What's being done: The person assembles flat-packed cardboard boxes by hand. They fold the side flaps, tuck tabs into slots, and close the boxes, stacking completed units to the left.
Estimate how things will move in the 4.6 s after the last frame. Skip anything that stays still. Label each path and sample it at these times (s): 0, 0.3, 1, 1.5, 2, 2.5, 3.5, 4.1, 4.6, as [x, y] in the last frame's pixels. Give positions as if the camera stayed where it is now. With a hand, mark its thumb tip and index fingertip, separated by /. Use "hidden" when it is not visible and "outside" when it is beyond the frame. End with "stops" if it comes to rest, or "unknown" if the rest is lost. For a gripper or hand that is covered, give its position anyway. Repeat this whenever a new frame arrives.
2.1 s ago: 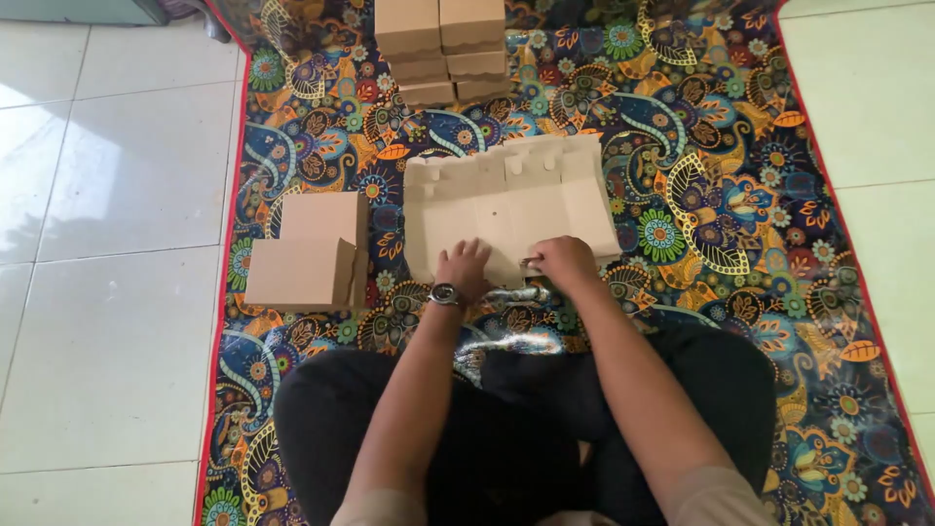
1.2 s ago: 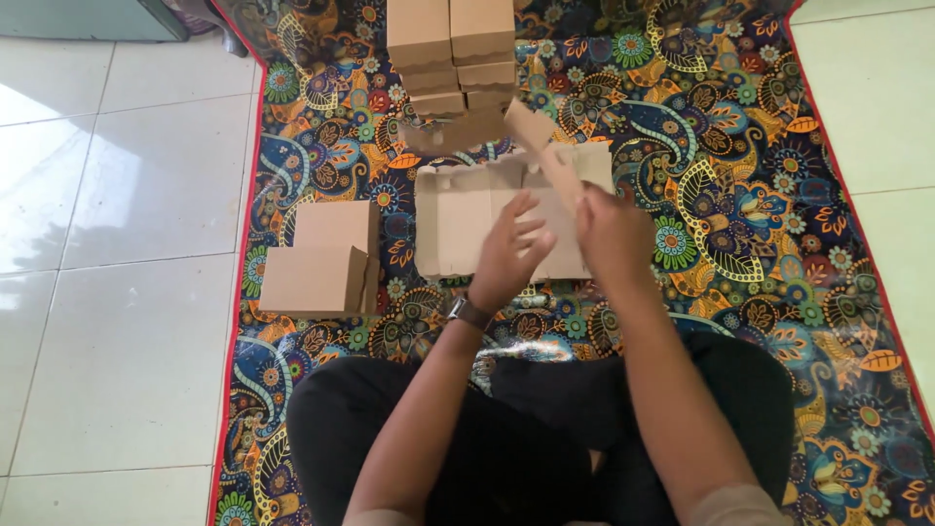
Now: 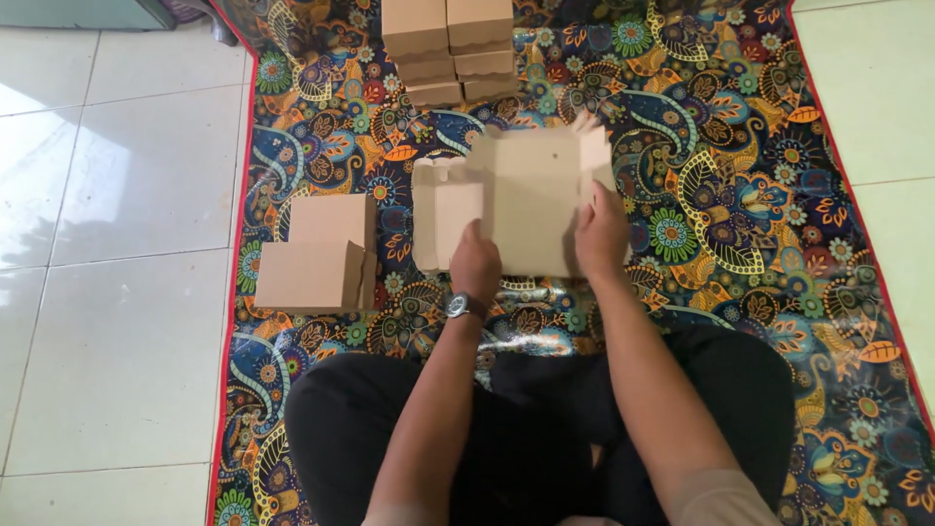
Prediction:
brown die-cut cardboard box blank: [533, 197] [509, 184] [499, 183] [501, 173] [500, 177] [490, 174] [510, 209] [513, 227] [511, 233]
left hand: [484, 245]/[480, 221] [468, 261]/[464, 235] [487, 276]/[491, 260] [508, 279]/[500, 248] [474, 245]/[432, 234] [499, 254]/[485, 233] [454, 229]/[460, 213] [490, 260]/[447, 246] [494, 271]/[481, 244]
right hand: [587, 208]/[591, 184] [566, 242]/[590, 208] [540, 266]/[536, 246] [529, 282]/[533, 245] [535, 230]/[574, 211] [496, 243]/[521, 243] [556, 206]/[563, 227] [540, 270]/[547, 232] [521, 273]/[538, 245]

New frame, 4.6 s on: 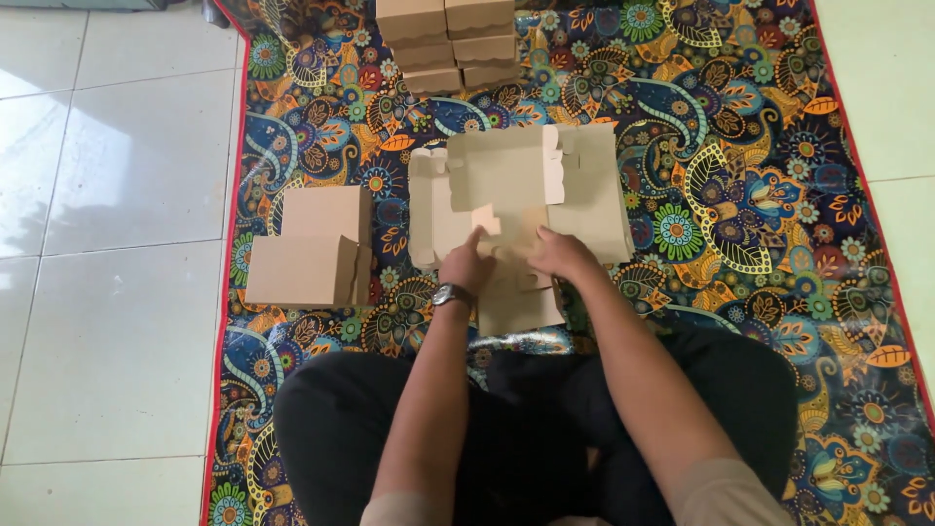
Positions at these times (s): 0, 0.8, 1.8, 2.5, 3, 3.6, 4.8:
brown die-cut cardboard box blank: [511, 219] [516, 246] [520, 263] [521, 266] [520, 271] [521, 257] [516, 212]
left hand: [493, 258]/[481, 230] [479, 281]/[467, 278] [484, 244]/[463, 198] [509, 226]/[494, 211] [509, 227]/[498, 216] [472, 240]/[472, 238] [495, 305]/[498, 263]
right hand: [521, 261]/[539, 232] [551, 268]/[556, 256] [567, 206]/[572, 181] [508, 216]/[529, 191] [506, 214]/[529, 201] [572, 224]/[562, 218] [567, 296]/[544, 270]

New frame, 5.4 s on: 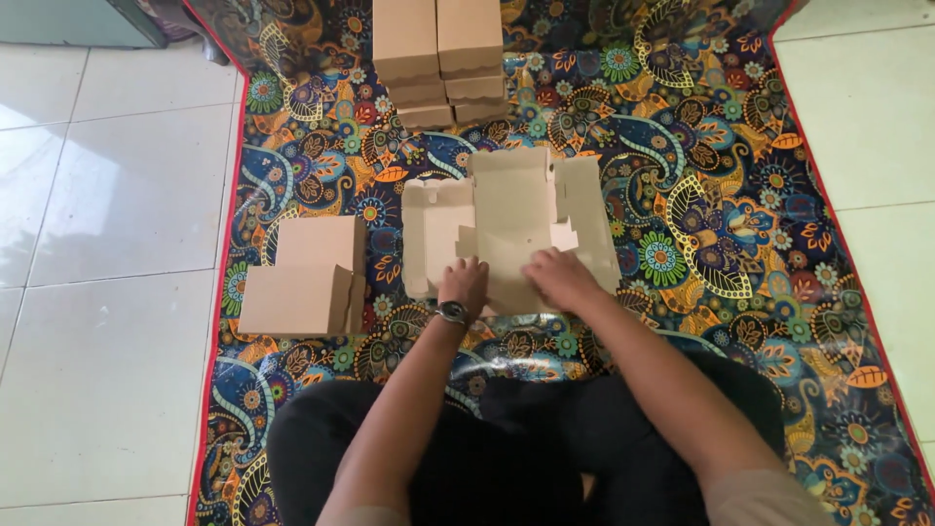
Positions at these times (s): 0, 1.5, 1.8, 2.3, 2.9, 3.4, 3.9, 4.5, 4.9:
brown die-cut cardboard box blank: [514, 238] [511, 244] [501, 249] [512, 251] [505, 248] [522, 279] [515, 284] stops
left hand: [484, 304]/[479, 273] [455, 242]/[474, 251] [474, 269]/[454, 252] [518, 299]/[510, 258] [492, 253]/[474, 215] [519, 319]/[515, 277] [527, 316]/[507, 285] [523, 315]/[492, 258] [522, 311]/[487, 258]
right hand: [542, 291]/[536, 278] [520, 254]/[552, 248] [521, 246]/[546, 236] [525, 282]/[525, 237] [527, 264]/[531, 246] [527, 264]/[516, 251] [550, 241]/[555, 215] [563, 256]/[541, 244] [548, 243]/[545, 226]

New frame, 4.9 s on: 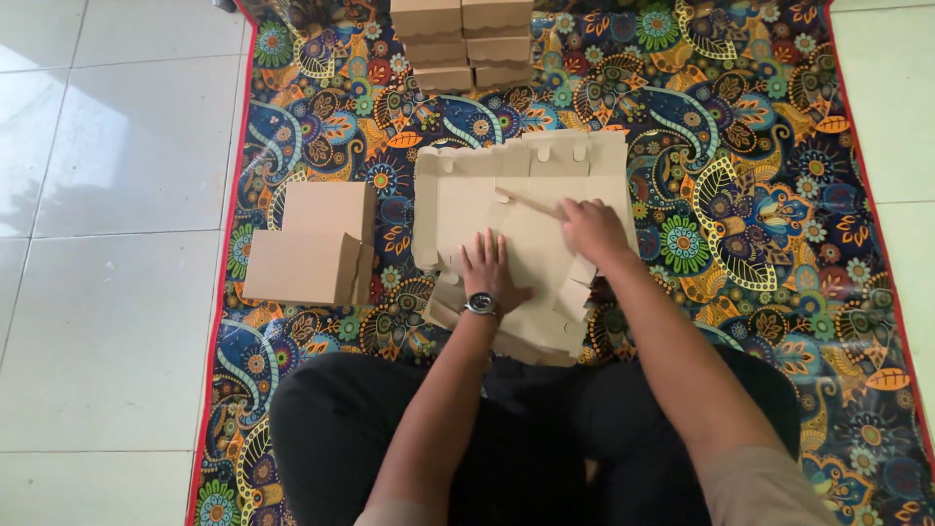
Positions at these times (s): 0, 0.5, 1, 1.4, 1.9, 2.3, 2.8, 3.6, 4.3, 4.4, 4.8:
brown die-cut cardboard box blank: [523, 270] [529, 268] [518, 275] [516, 274] [518, 273] [530, 273] [531, 216] [525, 197] [544, 197] stops
left hand: [534, 295]/[501, 237] [538, 290]/[529, 252] [538, 290]/[526, 266] [540, 293]/[530, 269] [541, 295]/[533, 273] [538, 343]/[530, 290] [512, 289]/[508, 290] [467, 259]/[450, 260] [476, 261]/[463, 251] [472, 248]/[464, 241] [491, 271]/[489, 271]
right hand: [566, 225]/[565, 207] [569, 220]/[566, 231] [512, 267]/[526, 245] [525, 267]/[523, 245] [515, 296]/[525, 252] [571, 248]/[566, 237] [602, 162]/[622, 101] [502, 286]/[498, 280] [510, 263]/[519, 275] [520, 261]/[529, 273] [513, 268]/[521, 270]

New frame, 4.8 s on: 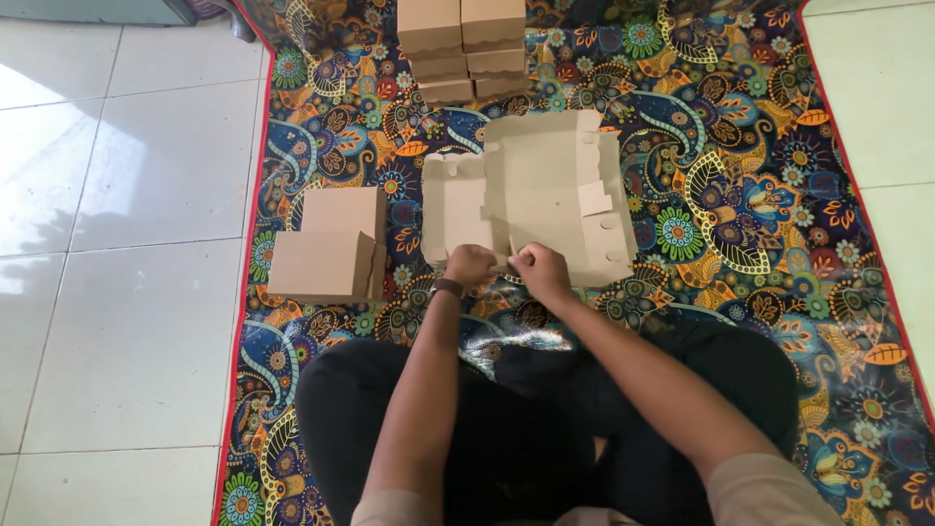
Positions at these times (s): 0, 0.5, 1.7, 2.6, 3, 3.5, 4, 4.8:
brown die-cut cardboard box blank: [544, 196] [542, 194] [546, 192] [540, 191] [496, 185] stops
left hand: [494, 270]/[492, 270] [501, 257]/[498, 258] [508, 262]/[503, 272] [518, 266]/[502, 256] [460, 248]/[450, 222] [523, 245]/[512, 250] [511, 241]/[519, 238] [516, 239]/[519, 226]
right hand: [513, 263]/[521, 265] [516, 258]/[517, 258] [516, 260]/[518, 244] [517, 258]/[523, 254] [563, 241]/[577, 230] [555, 231]/[566, 233] [527, 242]/[535, 251] [526, 239]/[529, 246]

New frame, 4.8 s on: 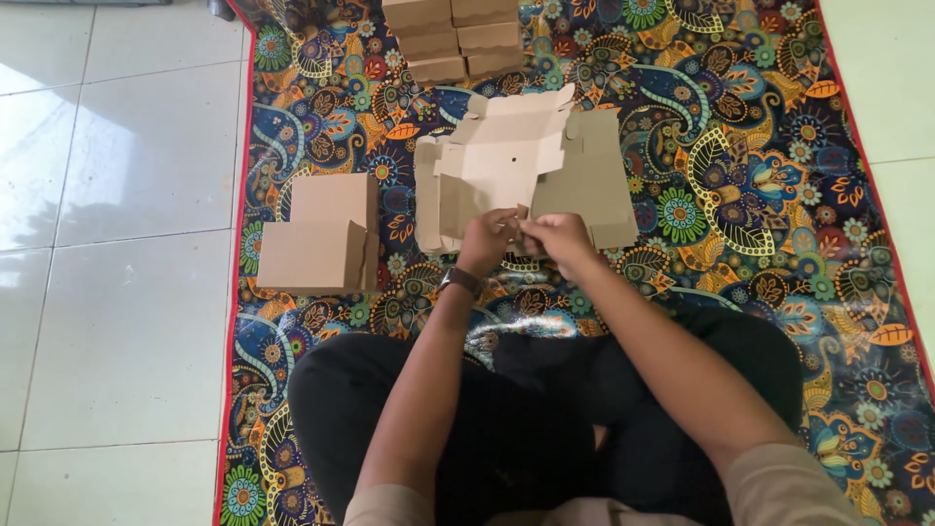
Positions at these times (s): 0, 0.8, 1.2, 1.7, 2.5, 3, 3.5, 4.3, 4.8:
brown die-cut cardboard box blank: [497, 167] [512, 164] [496, 166] [587, 182] [596, 194] [577, 216] [578, 218] [571, 226] [578, 238]
left hand: [514, 225]/[517, 212] [520, 238]/[523, 216] [493, 194]/[454, 189] [550, 256]/[563, 194] [516, 208]/[524, 193] [513, 212]/[518, 222] [510, 218]/[508, 218] [514, 219]/[511, 218] [508, 209]/[509, 206]
right hand: [524, 225]/[527, 232] [523, 239]/[535, 230] [549, 231]/[559, 205] [596, 146]/[602, 150] [562, 182]/[565, 180] [528, 212]/[534, 207] [528, 214]/[533, 209] [531, 219]/[538, 219] [527, 223]/[537, 217]

